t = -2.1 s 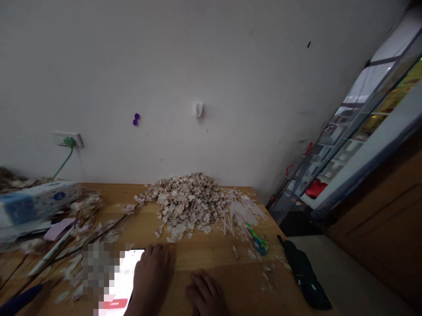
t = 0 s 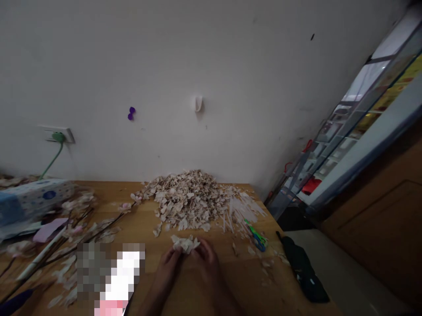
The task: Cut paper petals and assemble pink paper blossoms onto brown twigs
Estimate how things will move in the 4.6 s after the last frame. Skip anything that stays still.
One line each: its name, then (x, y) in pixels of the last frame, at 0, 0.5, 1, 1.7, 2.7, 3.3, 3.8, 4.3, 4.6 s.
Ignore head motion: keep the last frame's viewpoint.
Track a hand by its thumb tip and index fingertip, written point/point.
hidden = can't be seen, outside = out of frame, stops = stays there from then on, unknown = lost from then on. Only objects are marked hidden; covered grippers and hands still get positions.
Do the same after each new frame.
pale paper petal stack: (185, 244) (190, 254) (188, 254) (190, 255) (191, 255) (188, 252) (189, 258) stops
right hand: (195, 250)/(196, 238) (192, 256)/(195, 239) (196, 251)/(192, 245) (197, 257)/(194, 244) (197, 258)/(192, 250) (196, 252)/(193, 245) (195, 256)/(191, 246) (197, 252)/(192, 250) (199, 251)/(194, 249)

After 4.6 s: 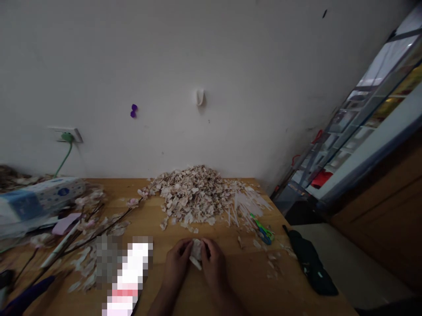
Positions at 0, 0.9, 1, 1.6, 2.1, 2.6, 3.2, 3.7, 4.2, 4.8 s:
pale paper petal stack: (196, 251) (192, 248) (192, 249) (192, 249) (194, 250) (194, 250) (192, 247) (192, 246) (192, 249) (187, 248)
left hand: (192, 243)/(195, 241) (190, 244)/(192, 243) (191, 244)/(193, 245) (193, 242)/(195, 243) (195, 244)/(197, 243) (197, 243)/(200, 243) (193, 241)/(198, 240) (190, 248)/(194, 243) (191, 252)/(194, 247) (191, 246)/(192, 238)
right hand: (204, 243)/(199, 241) (199, 246)/(197, 241) (199, 246)/(196, 244) (198, 246)/(195, 244) (198, 245)/(197, 247) (199, 245)/(198, 246) (195, 247)/(196, 237) stops

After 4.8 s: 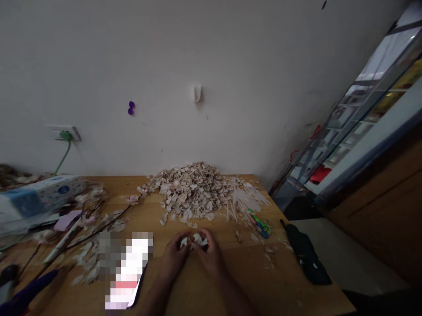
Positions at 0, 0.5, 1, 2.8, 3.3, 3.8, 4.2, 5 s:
pale paper petal stack: (186, 242) (188, 244) (184, 238) (180, 238) (172, 236) (168, 235) (171, 238) (172, 236)
small pale paper petal piece: (200, 240) (204, 236) (219, 236) stops
black-handled scissors: hidden hidden (264, 250) (200, 248) (190, 250) (184, 252) stops
left hand: (190, 241)/(191, 233) (188, 239)/(189, 239) (183, 236)/(182, 227) (181, 235)/(180, 234) (175, 232)/(175, 234) (174, 233)/(172, 237) (176, 236)/(174, 240) (178, 235)/(176, 239)
right hand: (195, 242)/(196, 232) (201, 237)/(202, 230) (193, 294)/(185, 285) (201, 254)/(197, 250) (185, 255)/(187, 254) (184, 261)/(185, 259) (184, 260)/(186, 258) (186, 257)/(187, 256)

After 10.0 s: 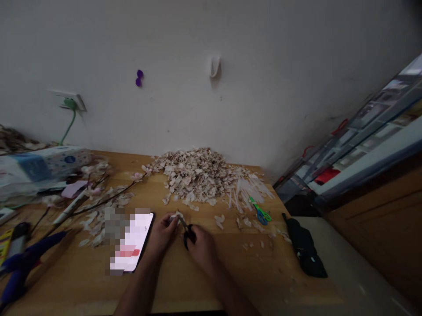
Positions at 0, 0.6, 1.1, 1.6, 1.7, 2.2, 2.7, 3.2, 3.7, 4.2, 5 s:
pale paper petal stack: (177, 217) (176, 216) (176, 216) (176, 216) (177, 216) (176, 217) (177, 217) (177, 222) (181, 245) (177, 260) (178, 268)
black-handled scissors: (187, 229) (187, 230) (187, 230) (187, 231) (187, 230) (187, 231) (189, 233) (191, 240) (195, 269) (193, 287) (194, 289)
left hand: (180, 217)/(179, 217) (180, 217)/(180, 217) (178, 217)/(177, 219) (177, 216)/(177, 219) (176, 216)/(178, 219) (174, 215)/(176, 221) (177, 216)/(178, 221) (182, 223)/(181, 228) (185, 243)/(181, 255) (184, 260)/(179, 270) (188, 269)/(182, 276)
right hand: (185, 236)/(187, 235) (186, 236)/(187, 236) (185, 237)/(187, 237) (186, 238)/(187, 238) (186, 237)/(187, 239) (188, 239)/(188, 239) (189, 240)/(190, 242) (192, 250)/(190, 249) (193, 278)/(191, 280) (193, 301)/(190, 301) (197, 306)/(191, 296)

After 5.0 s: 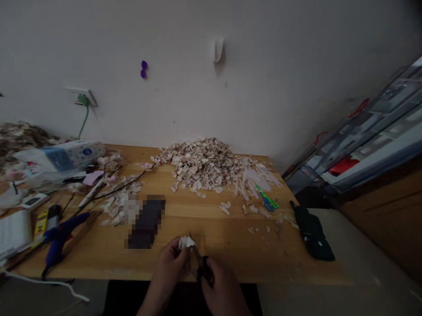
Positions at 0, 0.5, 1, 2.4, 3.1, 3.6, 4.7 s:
pale paper petal stack: (186, 242) (184, 243) (187, 244) (189, 250) (191, 246) (194, 251) (195, 255)
left hand: (195, 243)/(190, 250) (192, 244)/(187, 253) (192, 243)/(186, 255) (190, 247)/(190, 259) (190, 247)/(192, 251) (192, 248)/(190, 258) (193, 252)/(192, 264)
right hand: (204, 276)/(198, 268) (204, 278)/(199, 278) (205, 279)/(202, 276) (204, 282)/(198, 276) (202, 280)/(198, 274) (205, 283)/(200, 274) (203, 285)/(200, 277)

